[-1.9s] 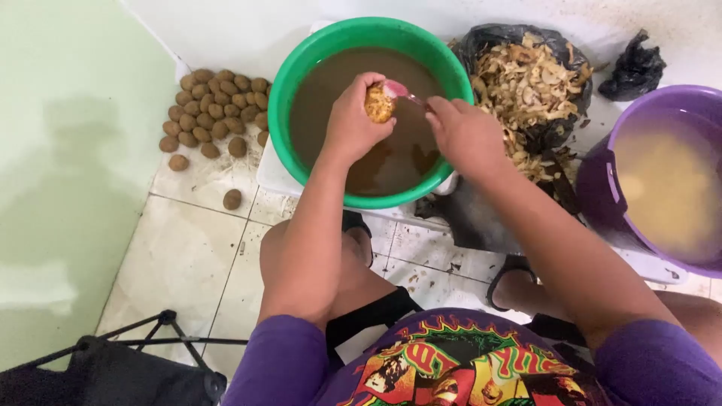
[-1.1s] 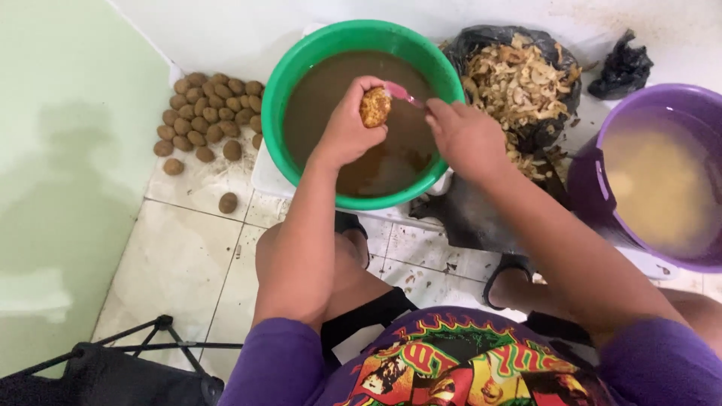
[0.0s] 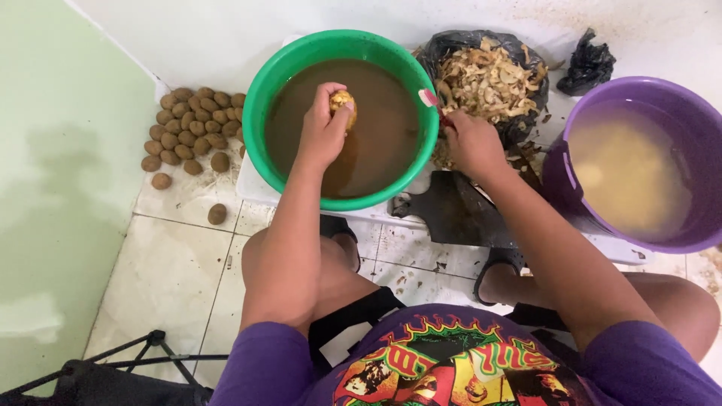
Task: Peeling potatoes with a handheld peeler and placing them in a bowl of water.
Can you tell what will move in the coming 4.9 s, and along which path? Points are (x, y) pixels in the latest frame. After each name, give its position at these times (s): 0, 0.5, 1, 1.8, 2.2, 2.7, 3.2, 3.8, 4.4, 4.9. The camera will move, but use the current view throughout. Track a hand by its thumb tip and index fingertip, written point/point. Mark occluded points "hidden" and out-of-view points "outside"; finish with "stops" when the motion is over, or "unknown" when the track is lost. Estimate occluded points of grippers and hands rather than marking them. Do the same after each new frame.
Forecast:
yellow-brown potato: (342, 107) (344, 102) (435, 144) (455, 169) (462, 172) (459, 175) (461, 177) (458, 175) (459, 177) (466, 187)
red toothbrush: (447, 120) (471, 130) stops
metal peeler with orange handle: (490, 200) (490, 200) (496, 193) (507, 192) (503, 199) (499, 200) (498, 200) (497, 198) stops
left hand: (346, 105)/(343, 90) (355, 109)/(343, 87) (425, 125)/(438, 121) (437, 153)/(464, 163) (443, 152)/(470, 163) (441, 154)/(470, 167) (446, 158)/(470, 170) (443, 157)/(467, 167) (443, 159)/(470, 172) (452, 163)/(473, 171)
right hand: (448, 128)/(448, 118) (486, 181)/(486, 167) (498, 213)/(500, 201) (494, 205)/(496, 191) (489, 211)/(495, 198) (487, 212)/(491, 201) (484, 211)/(491, 200) stops

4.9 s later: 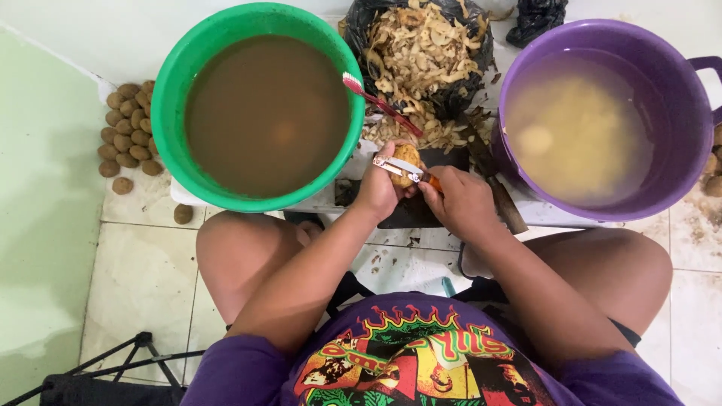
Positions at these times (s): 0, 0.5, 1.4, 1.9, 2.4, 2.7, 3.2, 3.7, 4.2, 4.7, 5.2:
yellow-brown potato: (405, 164) (389, 157) (397, 161) (400, 164) (400, 168) (399, 166) (398, 163) (401, 170) (402, 166) (404, 171) (398, 161)
metal peeler with orange handle: (419, 174) (438, 159) (422, 173) (419, 172) (432, 159) (423, 165) (422, 165) (435, 158) (440, 150) (432, 161) (431, 159)
left hand: (387, 138)/(411, 145) (375, 132)/(398, 133) (384, 137)/(410, 139) (389, 140)/(412, 142) (394, 142)/(414, 142) (390, 142)/(413, 143) (388, 139)/(411, 141) (395, 143)/(415, 144) (395, 141)/(417, 142) (397, 147)/(418, 142) (388, 139)/(404, 137)
right hand: (421, 183)/(429, 172) (442, 169)/(451, 158) (426, 186)/(425, 164) (436, 186)/(417, 165) (443, 175)/(429, 157) (440, 182)/(422, 163) (438, 181)/(422, 160) (446, 175)/(432, 157) (451, 168)/(439, 149) (443, 178)/(431, 159) (439, 178)/(429, 157)

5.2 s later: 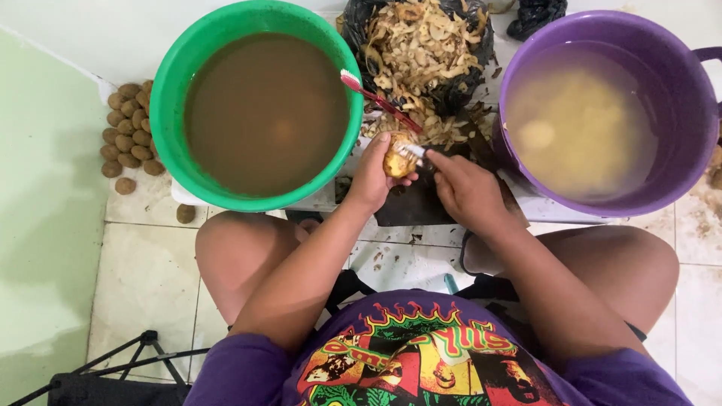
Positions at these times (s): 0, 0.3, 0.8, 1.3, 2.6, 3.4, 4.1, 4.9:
metal peeler with orange handle: (431, 157) (442, 147) (435, 155) (425, 169) (456, 150) (422, 181) (423, 182) (450, 147)
left hand: (388, 137)/(404, 135) (387, 137)/(408, 139) (387, 138)/(407, 138) (386, 137)/(408, 138) (386, 141)/(407, 141) (381, 131)/(399, 135) (383, 135)/(401, 134) (401, 145)/(415, 147)
right hand: (439, 175)/(430, 155) (450, 166)/(441, 142) (445, 173)/(433, 152) (437, 186)/(425, 167) (456, 171)/(436, 147) (422, 189)/(420, 171) (420, 188)/(421, 168) (450, 158)/(457, 137)

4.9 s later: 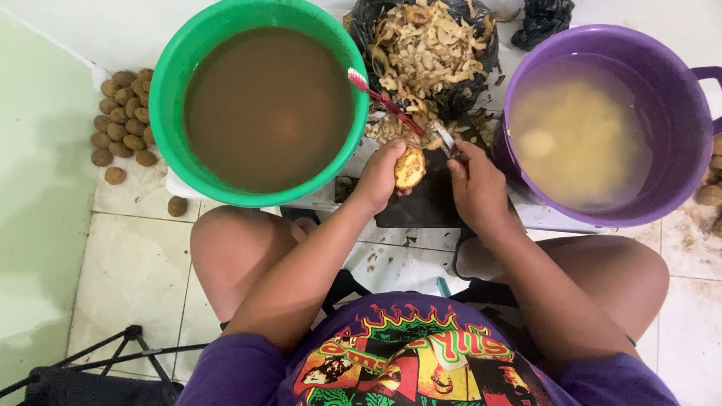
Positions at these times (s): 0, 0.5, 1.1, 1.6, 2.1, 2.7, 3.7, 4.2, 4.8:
yellow-brown potato: (408, 167) (404, 161) (401, 157) (403, 157) (412, 171) (407, 165) (403, 156) (398, 151) (397, 161)
metal peeler with orange handle: (453, 149) (449, 153) (424, 181) (424, 181) (456, 149) (452, 154) (452, 163) (422, 178) (431, 173)
left hand: (403, 145)/(418, 148) (395, 138)/(412, 141) (388, 135)/(402, 138) (392, 137)/(407, 138) (407, 152)/(422, 154) (399, 142)/(415, 146) (407, 155)/(407, 134) (390, 134)/(402, 136) (394, 139)/(409, 137)
right hand: (453, 160)/(461, 140) (450, 166)/(451, 140) (422, 190)/(421, 168) (421, 189)/(422, 168) (453, 166)/(458, 137) (453, 171)/(441, 142) (445, 175)/(461, 145) (419, 189)/(420, 168) (427, 184)/(432, 162)

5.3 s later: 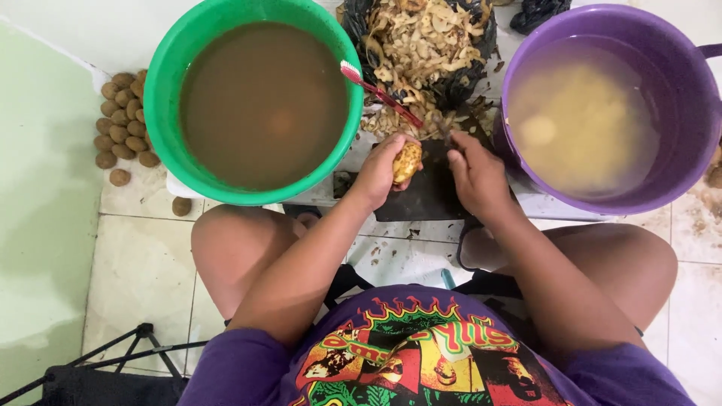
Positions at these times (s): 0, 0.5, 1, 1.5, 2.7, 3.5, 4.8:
metal peeler with orange handle: (453, 144) (434, 159) (430, 159) (431, 160) (455, 140) (428, 167) (450, 153)
left hand: (402, 139)/(418, 142) (399, 139)/(416, 140) (396, 138)/(406, 137) (393, 136)/(406, 138) (394, 139)/(407, 140) (384, 136)/(399, 134) (393, 139)/(400, 140)
right hand: (454, 152)/(454, 133) (436, 171)/(435, 152) (433, 165)/(430, 149) (432, 167)/(429, 150) (459, 152)/(458, 135) (426, 175)/(424, 155) (452, 167)/(452, 125)

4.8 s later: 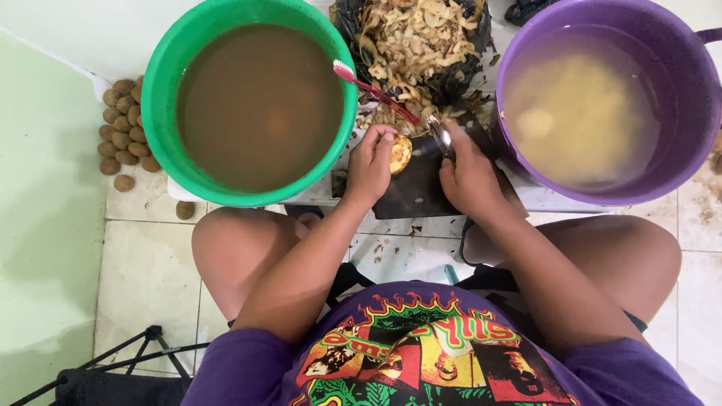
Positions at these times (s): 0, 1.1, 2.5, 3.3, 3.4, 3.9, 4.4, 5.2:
yellow-brown potato: (398, 153) (398, 137) (402, 146) stops
metal peeler with orange handle: (446, 148) (441, 144) (441, 143) (447, 137) (437, 143) (441, 145) (423, 157) (423, 159)
left hand: (388, 136)/(395, 137) (404, 155)/(403, 113) (411, 164)/(408, 121) (409, 158)/(402, 123) stops
right hand: (448, 162)/(447, 120) (442, 156)/(444, 129) (442, 155)/(442, 135) (449, 144)/(450, 125) (438, 155)/(442, 133) (444, 165)/(444, 136) (424, 169)/(420, 147) (425, 166)/(422, 146)

